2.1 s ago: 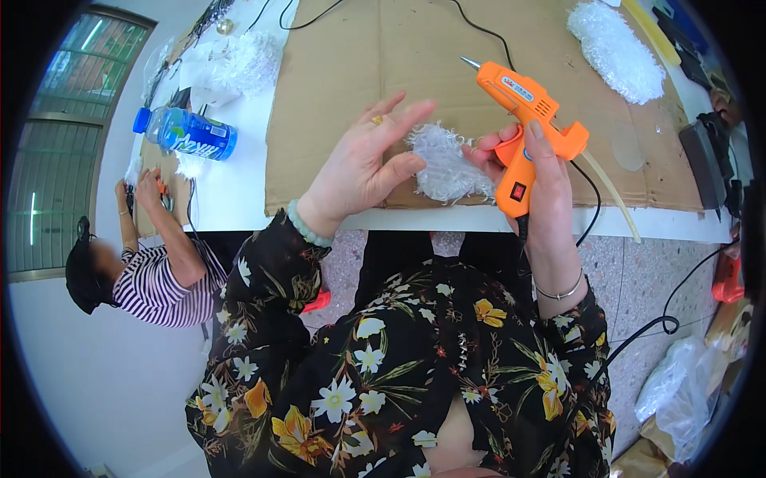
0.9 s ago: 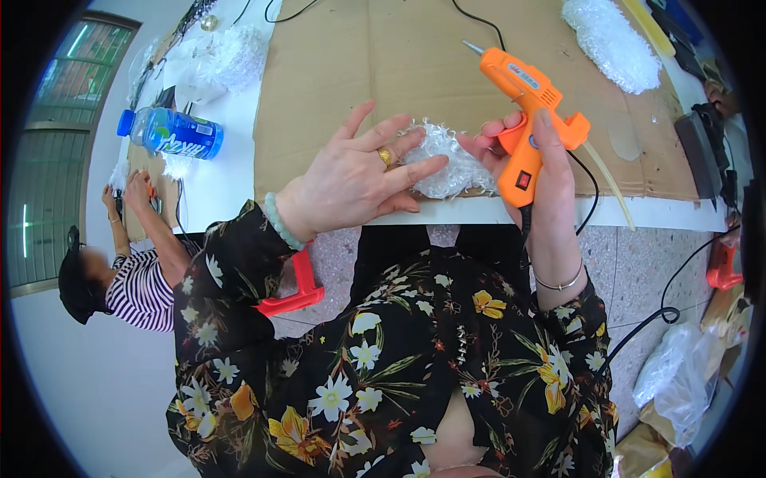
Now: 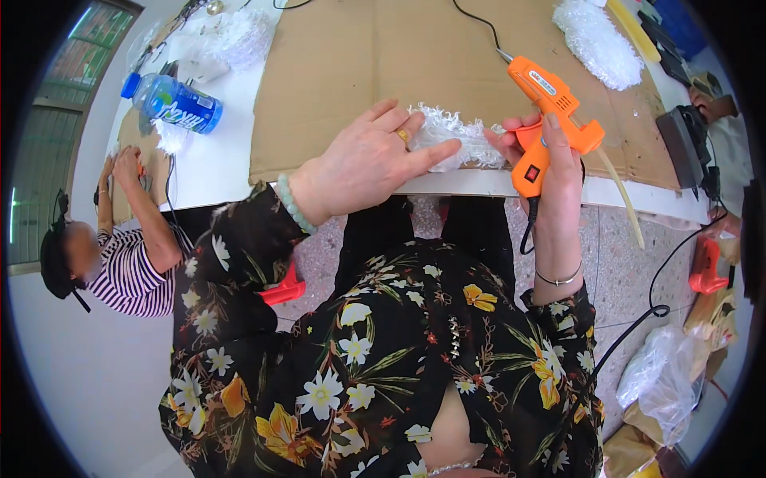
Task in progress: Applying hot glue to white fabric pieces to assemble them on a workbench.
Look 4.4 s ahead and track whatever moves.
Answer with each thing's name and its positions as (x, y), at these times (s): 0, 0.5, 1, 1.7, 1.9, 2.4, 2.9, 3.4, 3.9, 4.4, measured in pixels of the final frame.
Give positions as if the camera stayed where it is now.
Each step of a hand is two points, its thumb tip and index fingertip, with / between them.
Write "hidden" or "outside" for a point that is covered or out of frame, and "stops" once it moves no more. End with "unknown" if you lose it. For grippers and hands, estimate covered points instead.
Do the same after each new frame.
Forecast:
orange hot glue gun: (552, 108) (549, 109) (549, 111) (604, 122) (608, 128) (595, 122) (594, 121) (601, 130) (603, 130) (604, 137)
fluffy white fabric piece: (455, 141) (446, 147) (440, 147) (441, 158) (445, 159) (416, 117) (338, 63) (234, 41) (194, 40) (235, 46)
left hand: (410, 163)/(453, 139) (401, 180)/(410, 111) (381, 188)/(395, 179) (413, 205)/(439, 185) (411, 194)/(432, 164) (374, 120)/(378, 73) (303, 77)/(299, 64) (218, 65)/(206, 54) (188, 57)/(172, 54) (226, 45)/(230, 22)
right hand: (552, 117)/(525, 116) (552, 118)/(526, 121) (553, 124)/(526, 126) (609, 139)/(580, 129) (609, 142)/(582, 132) (598, 139)/(572, 130) (596, 139)/(573, 131) (601, 148)/(578, 138) (604, 151)/(581, 142) (607, 160)/(580, 157)

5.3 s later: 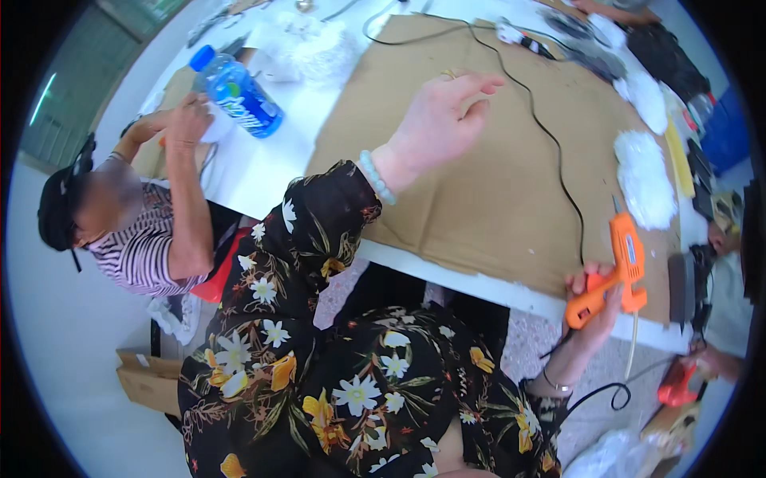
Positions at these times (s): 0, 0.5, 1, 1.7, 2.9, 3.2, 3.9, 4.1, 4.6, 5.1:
orange hot glue gun: (625, 263) (581, 217) (664, 292) (663, 286) (662, 294) (666, 287) (666, 286) (665, 287) stops
white fabric piece with ribbed back: (645, 178) (645, 178) (645, 178) (652, 177) (478, 145) (478, 145) (482, 146) (550, 154) (483, 133) (490, 137)
left hand: (488, 100)/(504, 83) (577, 225)/(600, 207) (601, 170)/(610, 160) (668, 158)/(674, 153) (402, 125)/(410, 115) (448, 115)/(462, 113) (510, 129)/(514, 128) (552, 133)/(552, 130) (442, 103)/(419, 111) (462, 140)/(471, 140)
right hand: (621, 287)/(604, 270) (553, 246)/(544, 221) (656, 308)/(644, 282) (659, 295)/(651, 278) stops

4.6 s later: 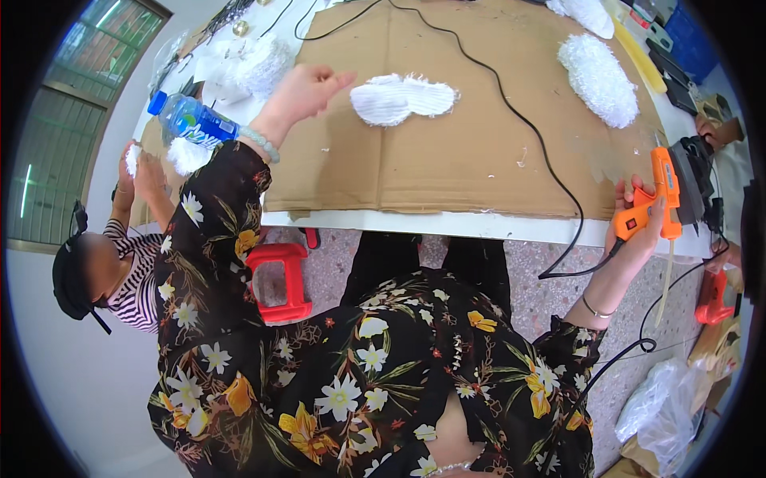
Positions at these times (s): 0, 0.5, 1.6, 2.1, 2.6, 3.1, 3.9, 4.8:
white fabric piece with ribbed back: (403, 99) (411, 100) (392, 116) (431, 123) (417, 127) (426, 117) (401, 115) (401, 115)
left hand: (352, 86)/(335, 102) (377, 111)/(385, 108) (387, 106)/(389, 88) (422, 127)/(422, 119) (413, 179)/(427, 131) (448, 181)/(452, 121) (526, 97)/(526, 86) (597, 167)/(583, 136)

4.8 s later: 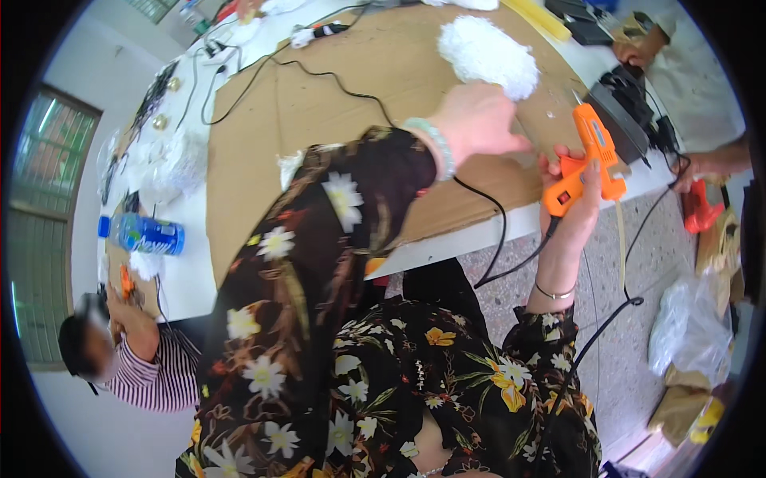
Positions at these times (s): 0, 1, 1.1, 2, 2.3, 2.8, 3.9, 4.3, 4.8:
clear plastic cutout: hidden hidden hidden hidden hidden (330, 180) (339, 198) (335, 184) (337, 183)
left hand: (517, 151)/(495, 125) (535, 162)/(526, 146) (533, 158)/(525, 144) (375, 25)/(381, 1) (243, 144)/(242, 121) (276, 193)/(277, 168) (279, 209)/(283, 193) (284, 203)/(291, 189) (290, 205)/(296, 192)
right hand: (596, 162)/(573, 150) (603, 158)/(578, 140) (604, 158)/(579, 139) (604, 168)/(591, 145) (602, 163)/(586, 140) (604, 164)/(583, 148) (604, 173)/(588, 152) stops

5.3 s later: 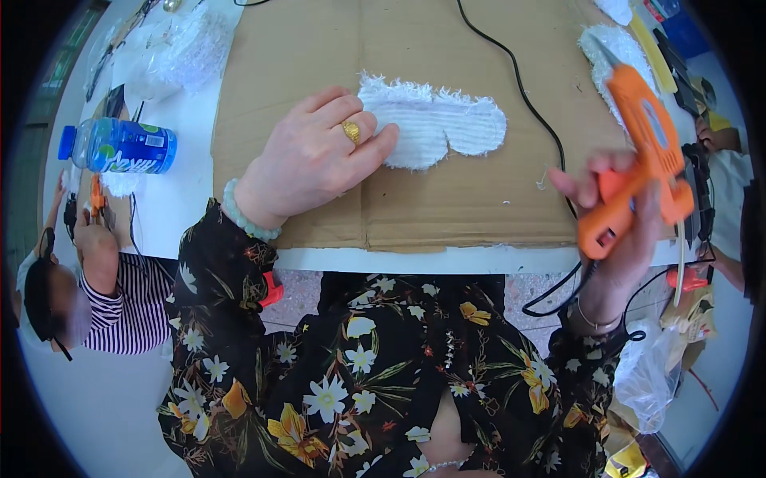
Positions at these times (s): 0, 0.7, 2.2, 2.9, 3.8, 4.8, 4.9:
orange hot glue gun: (646, 146) (537, 88) (530, 85) (527, 85) (560, 84) (485, 42) (474, 36)
white fabric piece with ribbed back: (431, 122) (424, 123) (425, 129) (431, 127) (429, 131) (410, 135) (419, 138)
clear plastic cutout: (431, 129) (424, 131) (425, 133) (431, 133) (429, 139) (416, 141) (426, 146)
left hand: (365, 145)/(383, 131) (363, 144)/(375, 126) (371, 173)/(390, 161) (448, 234)/(459, 193) (432, 238)/(449, 200) (411, 205)/(429, 176) (417, 208)/(434, 181)
right hand: (657, 185)/(616, 157) (546, 102)/(511, 108) (531, 96)/(502, 96) (525, 93)/(498, 97) (568, 98)/(535, 99) (501, 67)/(463, 70) (483, 62)/(451, 65)

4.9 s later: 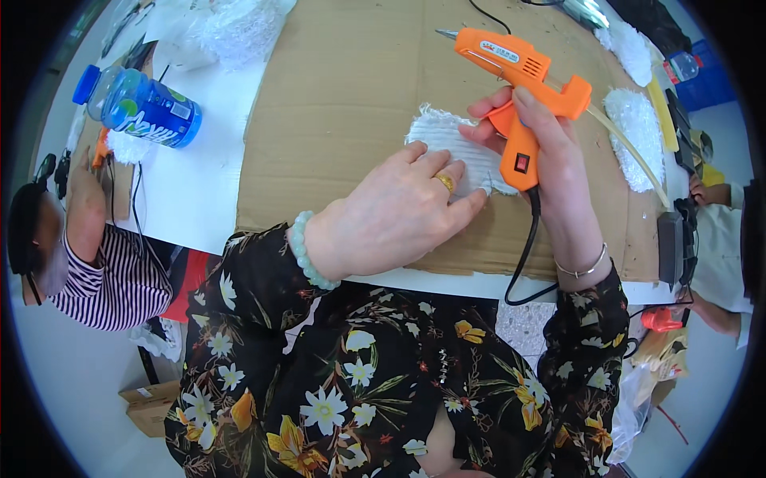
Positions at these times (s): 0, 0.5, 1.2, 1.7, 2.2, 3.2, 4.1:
orange hot glue gun: (521, 72) (554, 90) (529, 92) (591, 90) (544, 165) (511, 155) (521, 150)
white fabric piece with ribbed back: (461, 149) (483, 168) (486, 171) (490, 169) (463, 159) stops
clear plastic cutout: (466, 158) (485, 176) (489, 179) (490, 176) (465, 166) stops
left hand: (448, 212)/(466, 190) (462, 235)/(486, 209) (462, 225)/(489, 203) (461, 229)/(484, 203) (440, 212)/(458, 192) (458, 228)/(467, 208) (457, 223)/(456, 207)
right hand: (526, 94)/(495, 92) (556, 106)/(524, 104) (528, 106)/(498, 110) (594, 112)/(555, 99) (550, 195)/(531, 176) (511, 191)/(510, 185) (520, 181)/(520, 184)

